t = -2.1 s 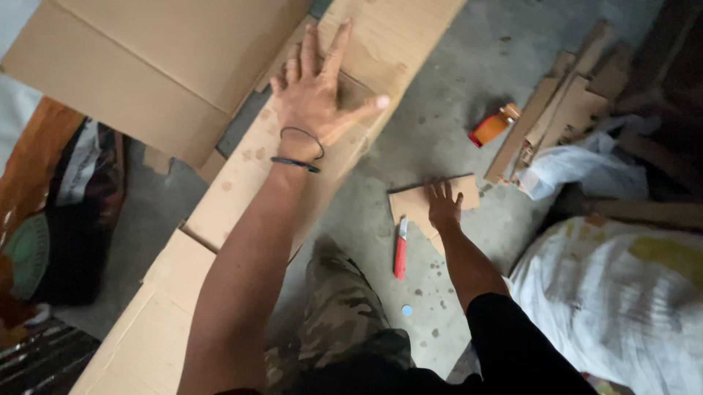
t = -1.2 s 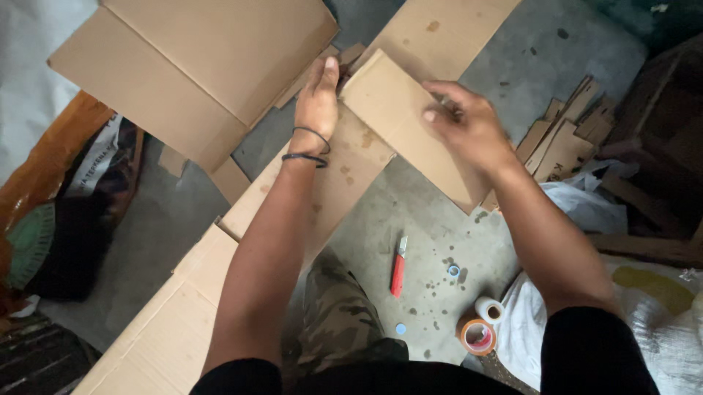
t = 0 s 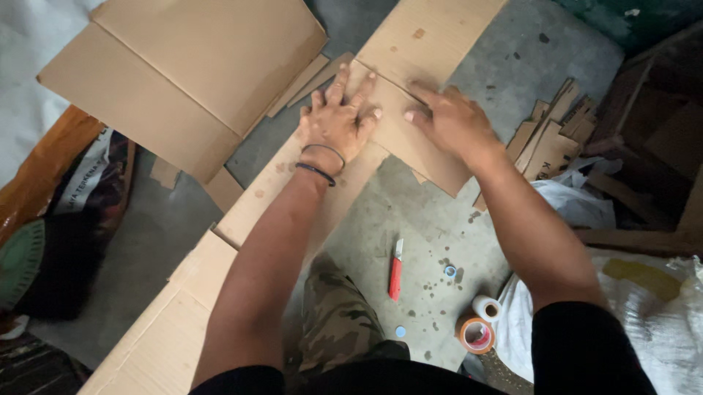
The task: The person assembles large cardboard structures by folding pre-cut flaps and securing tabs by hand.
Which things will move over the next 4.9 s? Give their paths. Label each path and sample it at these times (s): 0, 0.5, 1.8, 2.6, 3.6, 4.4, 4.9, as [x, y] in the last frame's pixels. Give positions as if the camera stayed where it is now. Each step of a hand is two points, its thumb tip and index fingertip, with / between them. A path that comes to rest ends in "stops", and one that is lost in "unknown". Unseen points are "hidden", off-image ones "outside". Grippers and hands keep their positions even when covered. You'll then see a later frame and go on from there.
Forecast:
red utility knife: [395, 272] [395, 272] [395, 272] [383, 179] [462, 74] [450, 59] [476, 30]
left hand: [375, 119]/[370, 77] [405, 129]/[404, 87] [396, 118]/[408, 87] [392, 120]/[387, 80] [389, 115]/[387, 76] [388, 123]/[389, 80] [390, 119]/[383, 78]
right hand: [409, 115]/[410, 82] [418, 120]/[426, 86] [403, 224]/[424, 220] [376, 187]/[389, 167] [424, 132]/[408, 135] [411, 133]/[407, 136] [437, 98]/[436, 104]

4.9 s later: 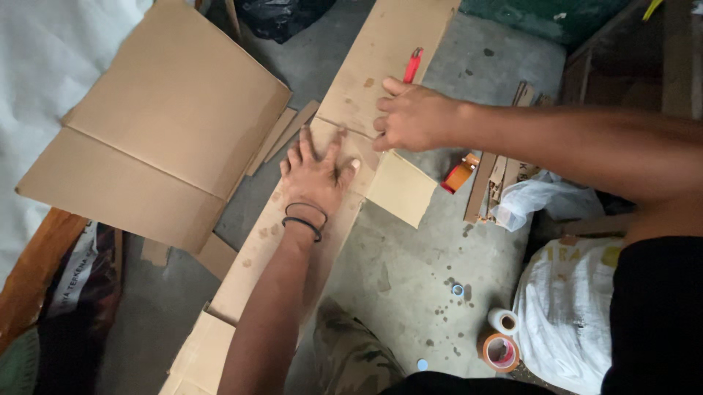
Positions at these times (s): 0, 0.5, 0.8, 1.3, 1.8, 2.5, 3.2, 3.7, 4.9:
long cardboard box: [239, 287] [239, 287] [239, 287] [239, 287] [239, 287] [236, 284] [235, 283] [235, 290] [220, 383]
rectangular cardboard piece: [368, 167] [368, 167] [367, 168] [351, 151] [349, 151] [345, 139] [345, 142] [338, 145] hidden
small square cardboard offcut: hidden hidden hidden [380, 179] [377, 185] [410, 284] [431, 283] [412, 281] outside
red utility knife: [410, 75] [411, 74] [410, 76] [514, 19] [407, 207] [437, 301] [409, 303] [433, 308] [399, 284]
left hand: [355, 163]/[340, 127] [355, 165]/[340, 127] [356, 165]/[342, 128] [352, 159]/[336, 122] [354, 162]/[337, 126] [378, 156]/[328, 112] [378, 172]/[334, 110] [355, 202]/[326, 119] outside
right hand: [394, 137]/[394, 142] [394, 139]/[392, 145] [391, 141]/[391, 149] [460, 74]/[454, 76] [388, 169]/[389, 163] [421, 268]/[421, 269] [391, 265]/[398, 256] [419, 279]/[427, 266] [341, 159]/[332, 139]

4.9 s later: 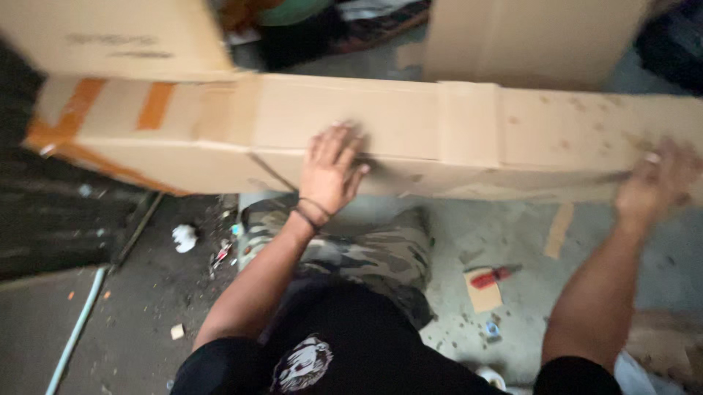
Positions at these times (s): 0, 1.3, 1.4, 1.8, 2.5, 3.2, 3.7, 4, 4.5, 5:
long cardboard box: [461, 137] [381, 124] [378, 125] [376, 140] [365, 143] [377, 152] [370, 151] [369, 150] [360, 150] [367, 151]
left hand: [366, 170]/[360, 134] [57, 117]/[62, 116] [50, 120]/[52, 115] [48, 151]/[48, 142] [173, 136]/[168, 124] [189, 124]/[185, 118] [194, 121]/[196, 122] [188, 117]/[189, 116] [174, 110]/[177, 114] [166, 121]/[156, 130]
right hand: [651, 159]/[670, 143] [237, 66]/[232, 51] [238, 67]/[233, 52] [239, 85]/[236, 80] [240, 95]/[233, 87] [237, 99]/[234, 92] [230, 95]/[233, 93] [224, 97]/[227, 91] [228, 107]/[227, 102] [241, 132]/[250, 123]

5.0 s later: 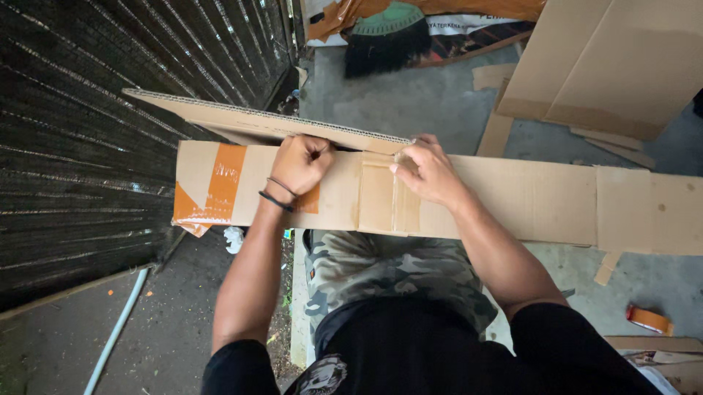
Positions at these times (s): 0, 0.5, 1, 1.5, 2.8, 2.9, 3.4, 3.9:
left hand: [325, 153]/[312, 161] [329, 154]/[323, 161] [331, 154]/[318, 164] [331, 151]/[317, 164] [382, 236]/[349, 200] [381, 235]/[346, 202] [379, 231]/[346, 223] [379, 233]/[354, 223]
right hand: [395, 169]/[400, 159] [395, 233]/[393, 143] [387, 162]/[390, 150] [386, 160]/[384, 152] [403, 166]/[401, 163] [408, 166]/[386, 151] [389, 170]/[379, 152] [388, 186]/[379, 157]

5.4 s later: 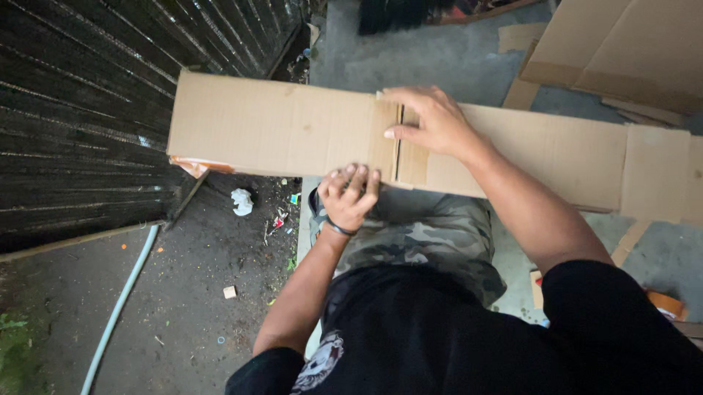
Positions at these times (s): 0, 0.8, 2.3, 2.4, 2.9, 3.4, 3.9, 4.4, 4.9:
long cardboard box: [544, 159] [557, 165] [567, 158] [566, 158] [554, 156] [523, 149] [562, 156] [553, 160] [552, 156]
small square cardboard offcut: [536, 290] [536, 290] [536, 290] [536, 290] [536, 290] [547, 281] [519, 298] [434, 157] [404, 134]
left hand: [375, 184]/[379, 176] [377, 196]/[394, 170] [384, 183]/[397, 166] [383, 179]/[394, 163] [398, 168]/[384, 129] [348, 121]/[349, 108] [378, 127]/[377, 67] [387, 111]/[393, 84] [384, 118]/[394, 88]
right hand: [389, 136]/[386, 100] [388, 124]/[376, 96] [391, 152]/[391, 93] [415, 164]/[418, 126] [535, 300]/[542, 300] [535, 285]/[568, 277] [538, 302]/[533, 297] [469, 192]/[480, 159] [433, 159]/[436, 136]

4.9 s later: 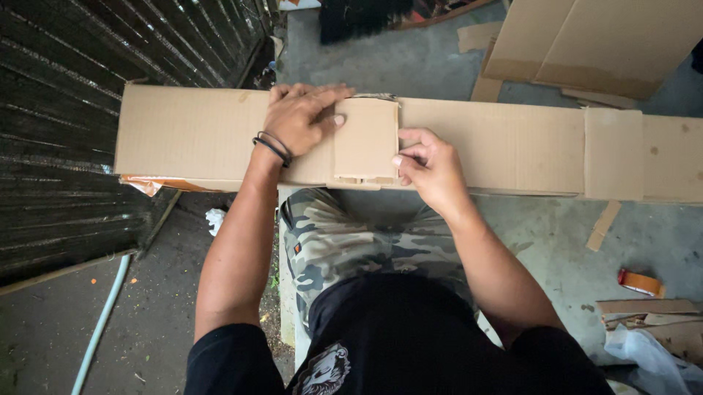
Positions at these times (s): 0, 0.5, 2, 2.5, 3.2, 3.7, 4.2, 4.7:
long cardboard box: [511, 148] [508, 148] [511, 164] [511, 163] [508, 169] [488, 160] [515, 160] [516, 158]
left hand: [342, 123]/[349, 92] [342, 121]/[350, 94] [366, 199]/[354, 109] [391, 161]/[364, 97] [324, 121]/[303, 84] [146, 133]/[138, 135] [341, 138]/[335, 98] [356, 146]/[346, 105]
right hand: [396, 160]/[398, 137] [395, 160]/[395, 144] [385, 172]/[382, 129] [387, 134]/[386, 90] [372, 165]/[369, 127] [333, 189]/[331, 129] [354, 172]/[356, 114] [331, 93]/[339, 52]

